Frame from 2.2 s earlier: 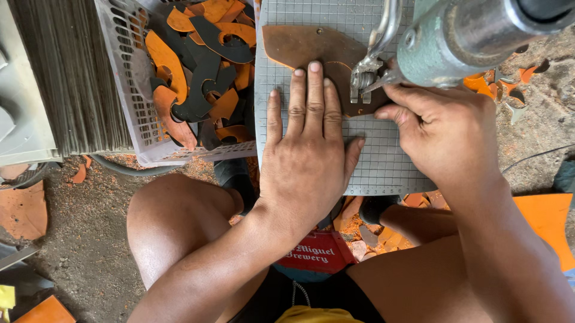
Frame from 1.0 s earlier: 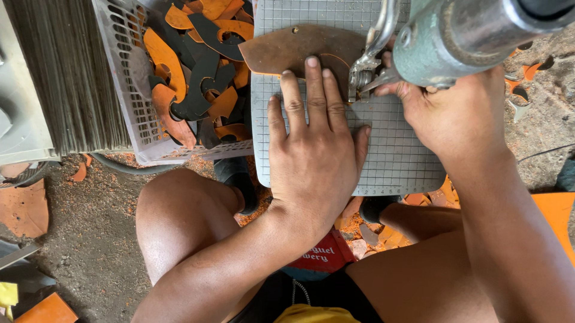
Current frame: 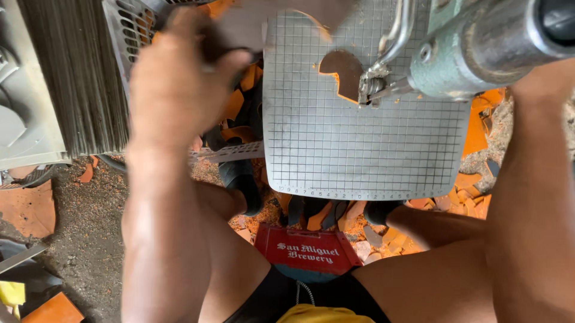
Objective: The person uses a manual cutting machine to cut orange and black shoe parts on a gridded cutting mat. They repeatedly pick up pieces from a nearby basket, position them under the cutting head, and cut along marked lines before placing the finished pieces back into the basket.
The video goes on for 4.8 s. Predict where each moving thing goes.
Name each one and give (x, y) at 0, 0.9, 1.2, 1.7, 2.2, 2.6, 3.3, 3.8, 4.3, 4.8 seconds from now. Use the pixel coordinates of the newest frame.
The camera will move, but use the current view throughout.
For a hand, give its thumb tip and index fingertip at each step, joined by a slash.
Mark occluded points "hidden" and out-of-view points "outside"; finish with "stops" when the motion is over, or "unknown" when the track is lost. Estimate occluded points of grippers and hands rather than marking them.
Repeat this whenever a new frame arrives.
brown curved shoe part: (270, 11) (200, 77) stops
dark gray curved shoe part: hidden hidden (307, 247) (410, 187) (409, 167) (389, 154) (360, 129) (360, 121) (364, 120) (370, 118)
left hand: (244, 60)/(210, 35) (228, 110)/(189, 93) (241, 99)/(199, 76) (254, 84)/(227, 68) (370, 204)/(342, 173) (343, 207)/(338, 167) (317, 146)/(320, 97) (321, 137)/(321, 86) (330, 148)/(321, 101) (339, 150)/(326, 104)
right hand: (485, 37)/(501, 10) (292, 202)/(288, 186) (321, 239)/(304, 217) (461, 210)/(452, 175) (441, 217)/(432, 183) (353, 240)/(369, 160) (405, 159)/(399, 144) (400, 146)/(400, 133) (422, 120)/(418, 108) (425, 107)/(424, 93)

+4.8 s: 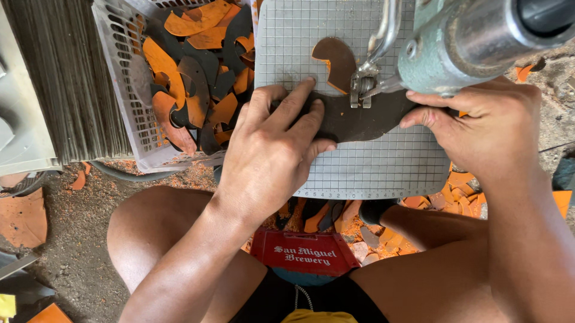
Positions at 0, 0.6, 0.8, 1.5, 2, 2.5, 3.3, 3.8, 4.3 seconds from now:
small brown rounded offcut: (336, 60) (336, 60) (336, 60) (336, 60) (336, 60) (336, 60) (336, 60) (336, 60) (316, 5)
dark gray curved shoe part: (361, 118) (362, 115) (362, 114) (364, 113) (353, 117) (357, 117) (360, 107) stops
left hand: (332, 151)/(318, 105) (340, 149)/(328, 109) (344, 150)/(332, 113) (352, 150)/(335, 111) (319, 170)/(318, 133) (338, 172)/(328, 141) (364, 165)/(342, 149) (377, 159)/(351, 142) (316, 97)/(309, 63)
right hand: (415, 106)/(414, 93) (410, 91)/(424, 75) (402, 80)/(427, 57) (419, 73)/(427, 57) (373, 129)/(389, 100) (380, 117)/(391, 92) (386, 99)/(388, 79) (383, 94)/(381, 68) (388, 95)/(400, 78)

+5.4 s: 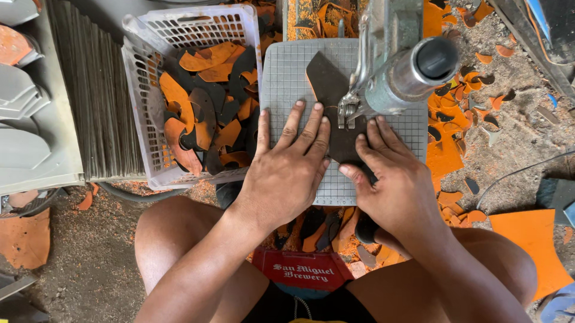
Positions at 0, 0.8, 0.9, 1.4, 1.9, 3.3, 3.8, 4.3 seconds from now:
dark gray curved shoe part: (340, 121) (343, 112) (340, 108) (336, 96) (330, 89) (321, 81) (318, 80) (314, 78)
left hand: (325, 161)/(323, 123) (324, 157)/(328, 122) (326, 159)/(327, 123) (328, 158)/(328, 120) (329, 154)/(329, 119) (332, 147)/(325, 111) (332, 142)/(324, 108) (335, 140)/(323, 106)
right hand: (346, 169)/(361, 139) (349, 170)/(360, 149) (350, 166)/(360, 148) (356, 154)/(364, 139) (361, 148)/(367, 135) (367, 134)/(375, 127) (365, 126)/(370, 117) (369, 121)/(368, 95)

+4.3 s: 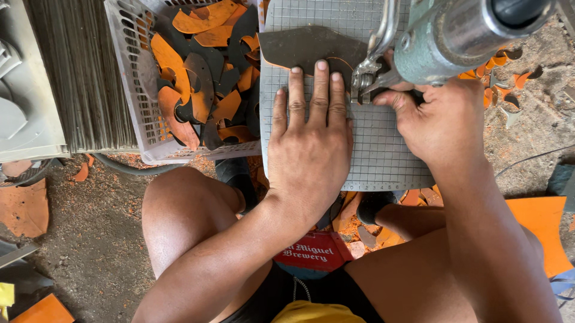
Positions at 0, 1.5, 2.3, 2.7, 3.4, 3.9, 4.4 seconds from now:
dark gray curved shoe part: (323, 44) (227, 13) (163, 72) stops
orange curved shoe part: hidden hidden hidden (313, 247) (398, 129) (379, 119) (370, 116)
left hand: (345, 117)/(334, 76) (217, 41)/outside (213, 104)/(175, 75) (222, 98)/(185, 64) (352, 174)/(341, 140) (339, 154)/(333, 135) (340, 144)/(329, 131)
right hand: (385, 95)/(388, 63) (461, 30)/(498, 8) (266, 180)/(269, 155) (348, 239)/(328, 223) (421, 166)/(428, 125) (417, 133)/(412, 108) (409, 121)/(409, 98)

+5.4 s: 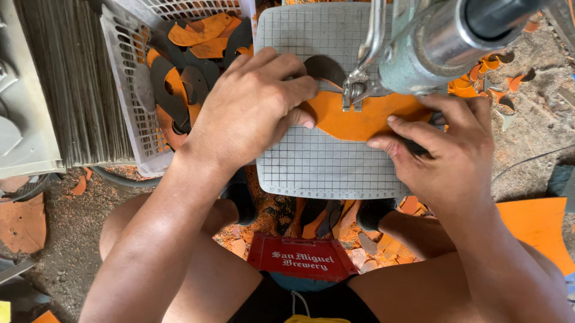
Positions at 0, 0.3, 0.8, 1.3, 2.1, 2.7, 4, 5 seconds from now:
orange curved shoe part: (355, 118) (353, 114) (352, 112) (356, 114) (354, 112) (356, 116) (352, 113) (353, 78)
left hand: (309, 125)/(313, 91) (308, 112)/(306, 76) (307, 86)/(295, 45) (313, 114)/(302, 88) (352, 135)/(316, 84) (337, 113)/(324, 61) (357, 154)/(322, 114) (332, 125)/(324, 90)
right hand: (374, 143)/(394, 120) (367, 143)/(392, 120) (353, 146)/(388, 133) (386, 168)/(390, 134) (373, 172)/(383, 143) (345, 165)/(366, 140) (373, 148)/(382, 99) (358, 128)/(380, 98)

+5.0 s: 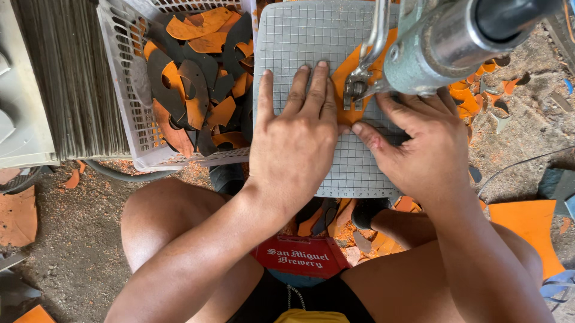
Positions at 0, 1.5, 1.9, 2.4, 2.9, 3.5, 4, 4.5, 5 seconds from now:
orange curved shoe part: (353, 76) (364, 52) (355, 14) (180, 98) (171, 96) stops
black curved shoe part: hidden hidden hidden hidden hidden (268, 205) (387, 169) (366, 136) (360, 124)
left hand: (331, 123)/(324, 88) (335, 105)/(331, 53) (322, 66)/(316, 32) (153, 54)/(120, 49) (209, 85)/(182, 90) (210, 77)/(177, 78) (309, 153)/(294, 129) (324, 169)/(316, 138) (330, 153)/(316, 125)
right hand: (358, 127)/(380, 97) (375, 110)/(374, 97) (375, 103)/(384, 92) (415, 143)/(442, 124) (246, 193)/(291, 175) (278, 211)/(253, 184) (422, 168)/(440, 136) (403, 154)/(401, 125) (399, 131)/(402, 106)

